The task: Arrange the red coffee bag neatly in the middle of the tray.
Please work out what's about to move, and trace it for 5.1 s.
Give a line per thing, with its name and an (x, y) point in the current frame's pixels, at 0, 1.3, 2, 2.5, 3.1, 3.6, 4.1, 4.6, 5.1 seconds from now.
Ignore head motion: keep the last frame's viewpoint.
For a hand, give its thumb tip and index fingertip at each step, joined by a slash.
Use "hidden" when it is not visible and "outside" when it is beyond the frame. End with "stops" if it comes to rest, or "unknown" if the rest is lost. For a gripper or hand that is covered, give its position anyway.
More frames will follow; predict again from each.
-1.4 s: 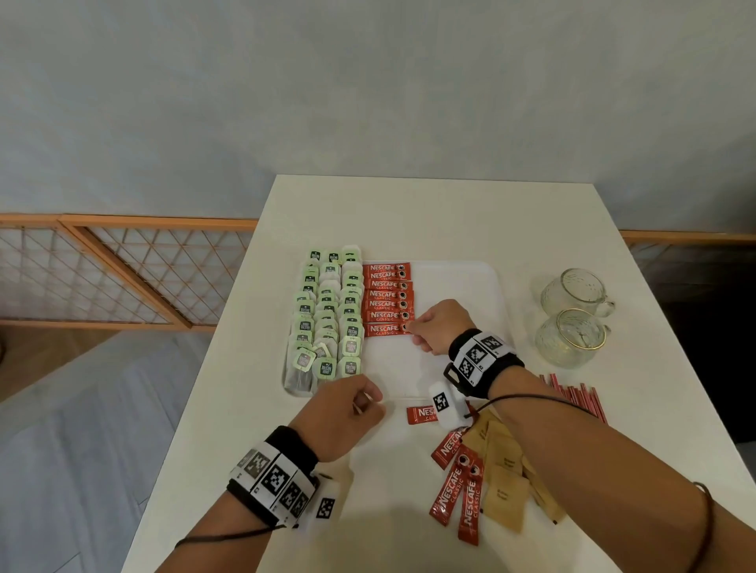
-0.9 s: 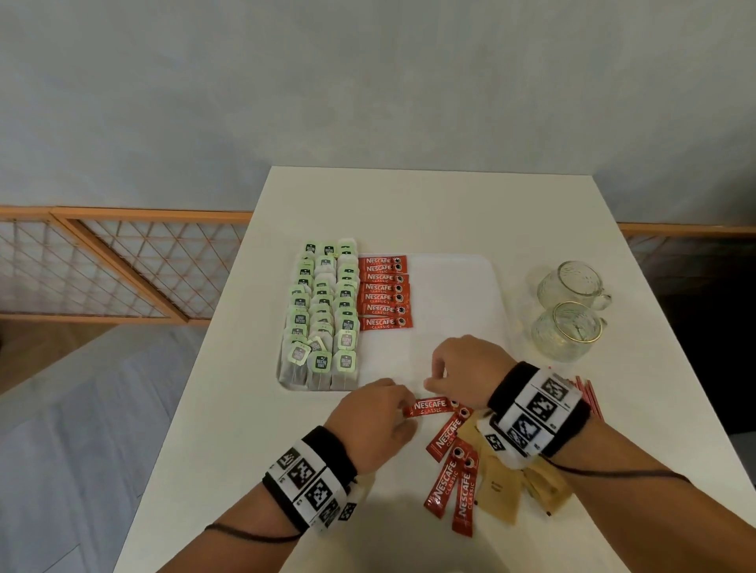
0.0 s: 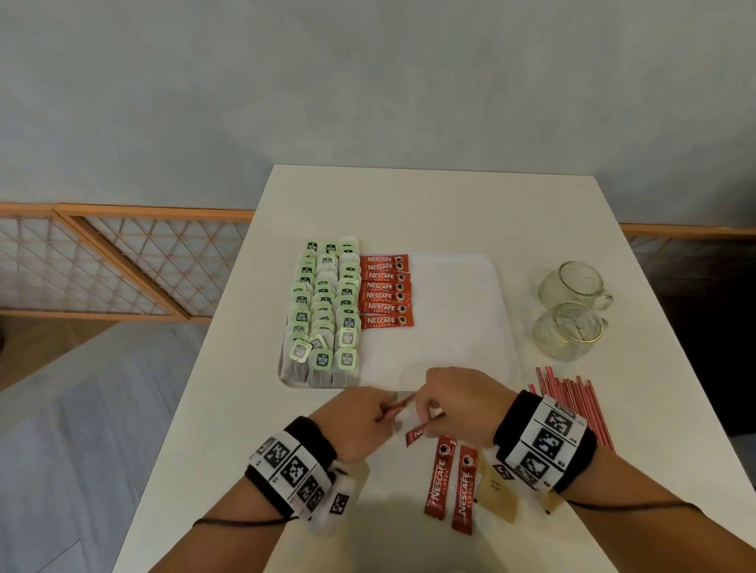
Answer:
red Nescafe coffee stick: (398, 406) (365, 387) (378, 374) (378, 368) (393, 369) (376, 356) (339, 345) (338, 354) (339, 353)
red Nescafe coffee stick: (422, 430) (390, 410) (401, 388) (393, 384) (397, 380) (381, 364) (344, 342) (342, 351) (343, 352)
red Nescafe coffee stick: (439, 477) (439, 485) (413, 438) (402, 393) (410, 391) (379, 379) (341, 351) (340, 358) (355, 370)
red Nescafe coffee stick: (465, 489) (465, 489) (419, 451) (398, 410) (412, 411) (407, 385) (396, 341) (383, 333) (381, 333)
left hand: (395, 422)/(384, 430) (363, 405)/(358, 407) (373, 388)/(393, 384) (401, 370)/(379, 404) (398, 400)/(392, 407) (405, 384)/(379, 390) (357, 362)/(353, 366) (354, 375)/(352, 379) (358, 384)/(363, 369)
right hand: (419, 429)/(424, 425) (461, 478)/(431, 456) (426, 447)/(426, 436) (407, 414)/(415, 421) (421, 397)/(427, 407) (419, 379)/(414, 387) (425, 336)/(422, 346) (400, 325)/(408, 342) (382, 338)/(391, 346)

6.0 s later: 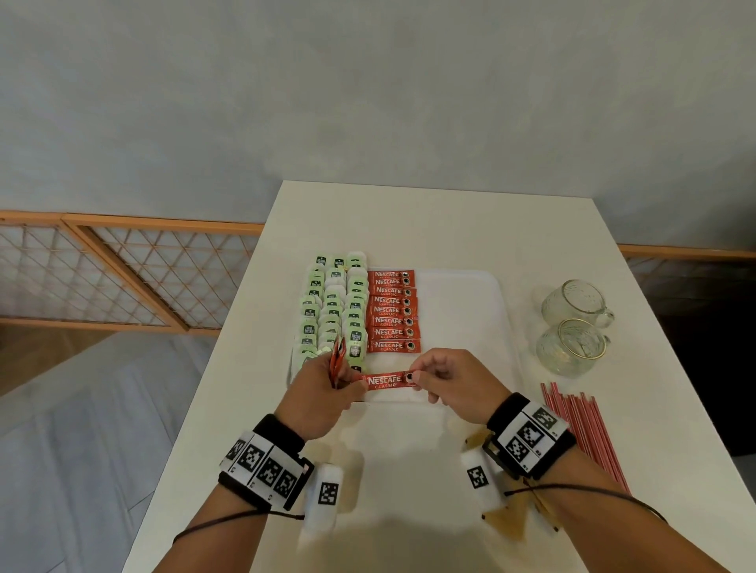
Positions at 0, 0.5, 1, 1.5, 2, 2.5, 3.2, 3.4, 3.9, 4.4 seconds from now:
red Nescafe coffee stick: (335, 362) (350, 366) (358, 381) (352, 386) (348, 367) (352, 377) (364, 394) (372, 391) (401, 377) (396, 386)
red Nescafe coffee stick: (340, 360) (354, 363) (370, 377) (381, 388) (388, 377) (395, 372) stops
red Nescafe coffee stick: (387, 380) (401, 362) (392, 357) stops
left hand: (359, 386)/(339, 382) (361, 386)/(357, 398) (363, 389)/(371, 399) (370, 383)/(357, 409) (361, 378)/(355, 391) (341, 393)/(360, 391) (366, 409)/(370, 420) (370, 402)/(377, 407) (360, 384)/(360, 375) (378, 379)/(383, 375)
right hand: (415, 378)/(412, 376) (427, 359)/(427, 366) (407, 357)/(414, 360) (398, 379)/(397, 385) (413, 369)/(407, 377) (419, 369)/(422, 384) (383, 379)/(379, 372) (388, 379)/(387, 383) (428, 375)/(425, 374) (414, 383)/(423, 386)

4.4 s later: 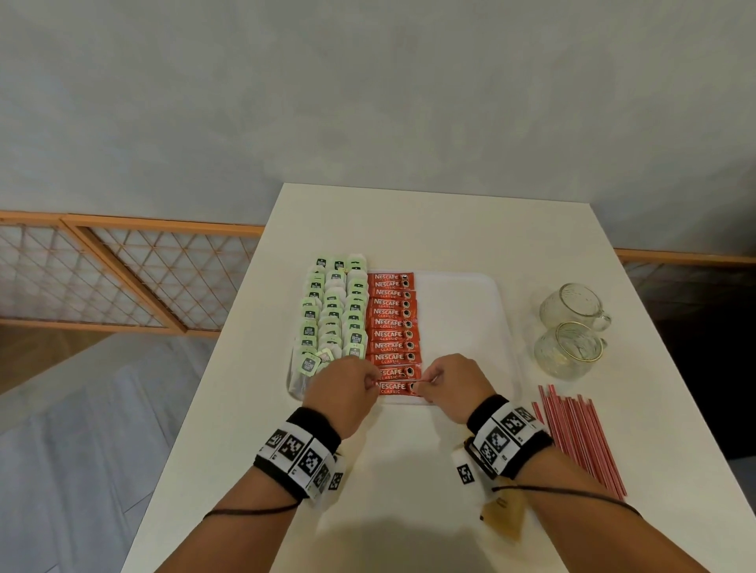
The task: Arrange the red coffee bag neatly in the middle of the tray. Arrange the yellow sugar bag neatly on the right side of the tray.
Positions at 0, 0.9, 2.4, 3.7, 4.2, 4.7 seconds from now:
yellow-brown sugar packet: hidden hidden hidden hidden (494, 455) (459, 409)
yellow-brown sugar packet: hidden hidden hidden (464, 453) (443, 438) (435, 418)
yellow-brown sugar packet: hidden hidden hidden (461, 431) (430, 406) (423, 393)
left hand: (378, 380)/(383, 376) (384, 375)/(380, 382) (430, 405)/(421, 399) (465, 444)/(444, 439) (437, 415)/(442, 421) (437, 404)/(454, 386)
right hand: (413, 385)/(422, 388) (412, 368)/(420, 357) (469, 385)/(471, 375) (523, 460)/(501, 420) (495, 462)/(498, 436) (460, 420)/(468, 418)

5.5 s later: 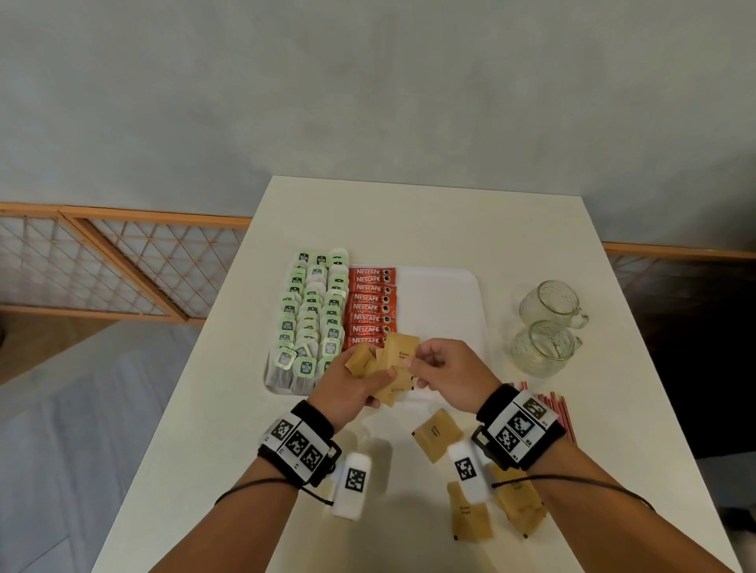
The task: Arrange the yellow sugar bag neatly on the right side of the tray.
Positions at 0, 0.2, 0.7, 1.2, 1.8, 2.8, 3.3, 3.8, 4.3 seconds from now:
yellow-brown sugar packet: (400, 351) (400, 344) (418, 285) (411, 283) stops
yellow-brown sugar packet: (396, 373) (394, 367) (378, 336) (373, 332) (373, 331) (429, 283) stops
yellow-brown sugar packet: (387, 389) (387, 386) (371, 362) (367, 359) (366, 360) (364, 349) (364, 343) (374, 343) (410, 308)
yellow-brown sugar packet: (376, 366) (376, 363) (357, 340) (352, 337) (350, 336) (351, 339) (351, 336) (355, 335) (345, 332)
yellow-brown sugar packet: (359, 360) (358, 358) (343, 334) (338, 330) (334, 330) (339, 332) (341, 332) (346, 334) (339, 329)
left hand: (394, 370)/(389, 358) (390, 374)/(383, 354) (375, 345)/(371, 330) (372, 340)/(369, 325) (369, 337)/(362, 334) (368, 347)/(366, 329) (367, 351)/(368, 325) (375, 346)/(369, 334) (363, 329)/(368, 331)
right hand: (407, 360)/(409, 364) (407, 354)/(407, 356) (426, 288)/(424, 302) (420, 284)/(422, 299) (403, 283)/(416, 303) (439, 287)/(444, 302) (439, 284)/(448, 291) (378, 340)/(377, 344) (418, 309)/(421, 326)

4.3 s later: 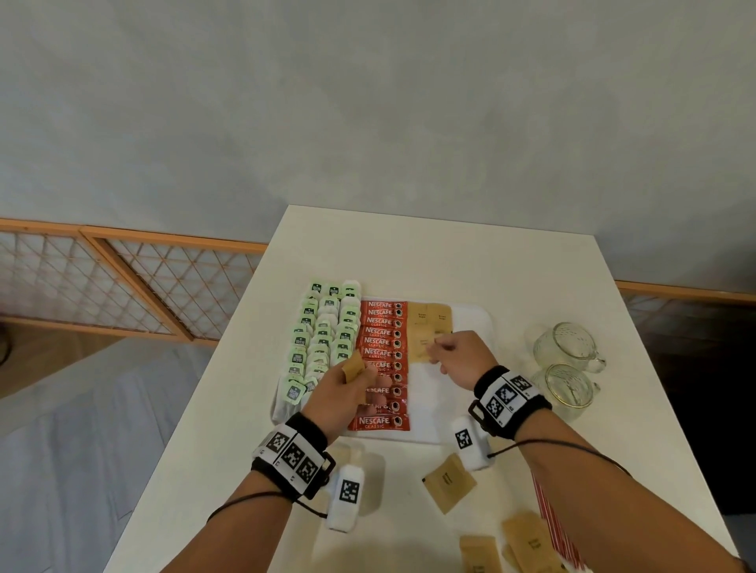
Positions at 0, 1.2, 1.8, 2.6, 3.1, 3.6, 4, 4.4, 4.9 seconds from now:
yellow-brown sugar packet: (357, 370) (386, 372) (441, 345) stops
yellow-brown sugar packet: (351, 366) (386, 393) (381, 380) (397, 382) (425, 362) (422, 372) stops
yellow-brown sugar packet: (530, 541) (530, 541) (530, 541) (530, 541) (530, 541) (530, 541) (530, 541) (527, 547) (501, 539)
left hand: (375, 367)/(380, 369) (390, 382)/(382, 372) (382, 388)/(387, 367) (396, 388)/(390, 396) (398, 399)/(398, 404) (413, 440)/(410, 435) (448, 476)/(442, 451) (448, 498)/(453, 454) (447, 494)/(432, 489)
right hand: (431, 346)/(433, 364) (398, 376)/(403, 390) (447, 340)/(455, 360) (409, 377)/(416, 393) (431, 360)/(442, 379) (425, 371)/(444, 387) (464, 477)/(468, 456) outside/(517, 499) (512, 549)/(514, 524)

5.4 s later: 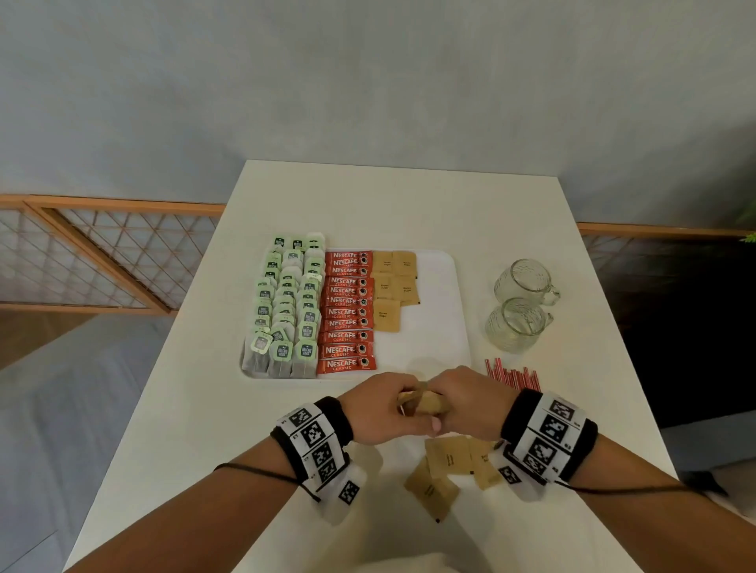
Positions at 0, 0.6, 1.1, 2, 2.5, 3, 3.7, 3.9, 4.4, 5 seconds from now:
yellow-brown sugar packet: (409, 402) (416, 405) (411, 401) (401, 394) (374, 379) (356, 358) (351, 347) (352, 348) (355, 352) (348, 337)
yellow-brown sugar packet: (431, 489) (431, 489) (436, 491) (398, 399) (373, 393) (356, 374) (352, 352) (353, 352) (355, 356) (348, 340)
yellow-brown sugar packet: (428, 403) (421, 407) (415, 401) (405, 392) (380, 368) (356, 347) (350, 342) (352, 343) (353, 347) (344, 334)
yellow-brown sugar packet: (449, 456) (445, 456) (465, 447) (434, 434) (400, 376) (393, 349) (395, 357) (391, 362) (390, 361) (400, 325)
yellow-brown sugar packet: (486, 464) (486, 464) (486, 464) (437, 443) (386, 390) (362, 362) (356, 348) (357, 349) (358, 353) (351, 337)
left hand: (439, 424)/(422, 412) (421, 426)/(410, 418) (437, 513)/(424, 457) (401, 418)/(417, 407) (387, 387)/(413, 377) (379, 362)/(390, 345) (382, 357)/(380, 352) (377, 362)/(378, 357) (376, 369)/(376, 355) (368, 351)/(370, 341)
right hand: (426, 428)/(435, 423) (456, 477)/(445, 427) (470, 456)/(480, 445) (439, 447)/(451, 436) (398, 390)/(401, 379) (392, 351)/(392, 349) (393, 361)/(393, 341) (410, 353)/(387, 338) (396, 357)/(392, 354) (405, 321)/(413, 335)

